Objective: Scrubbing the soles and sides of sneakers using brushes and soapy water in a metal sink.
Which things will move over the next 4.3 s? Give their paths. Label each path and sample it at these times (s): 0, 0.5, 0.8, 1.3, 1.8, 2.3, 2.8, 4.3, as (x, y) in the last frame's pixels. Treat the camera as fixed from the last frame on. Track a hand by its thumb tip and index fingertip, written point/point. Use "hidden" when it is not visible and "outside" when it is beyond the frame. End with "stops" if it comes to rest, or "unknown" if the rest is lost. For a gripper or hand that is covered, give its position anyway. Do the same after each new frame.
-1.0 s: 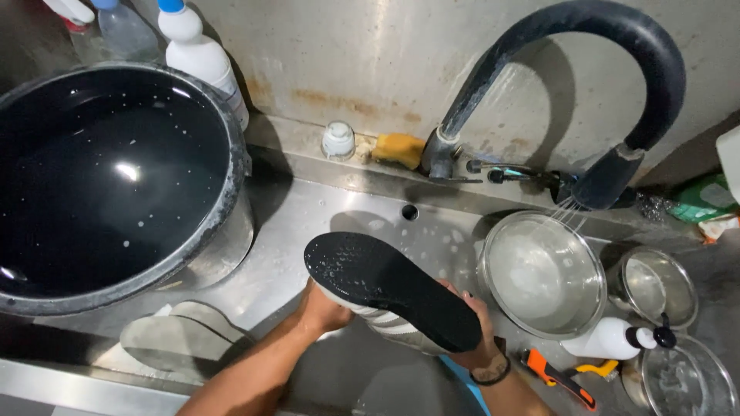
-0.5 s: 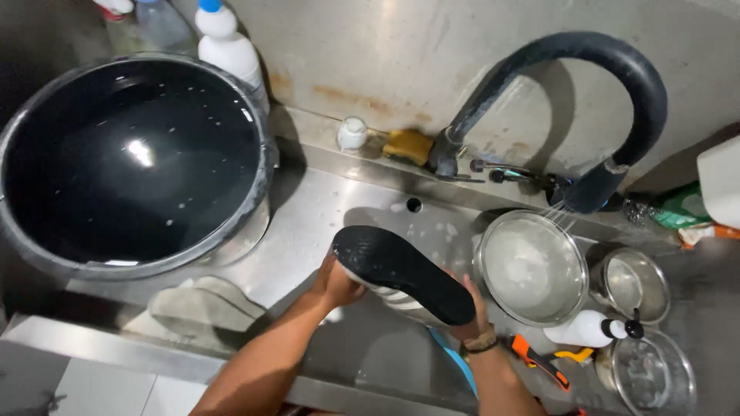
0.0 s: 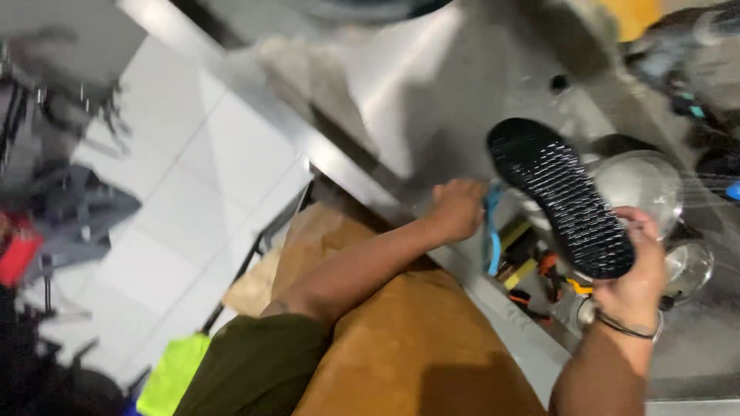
grey and white sneaker with black sole: (563, 201) (549, 208) (574, 202) outside outside outside outside outside
left hand: (481, 212)/(486, 188) (455, 246)/(468, 241) (450, 229)/(466, 223) outside outside outside outside outside
right hand: (633, 227)/(617, 215) (614, 199)/(607, 197) (678, 210)/(659, 205) outside outside outside outside outside

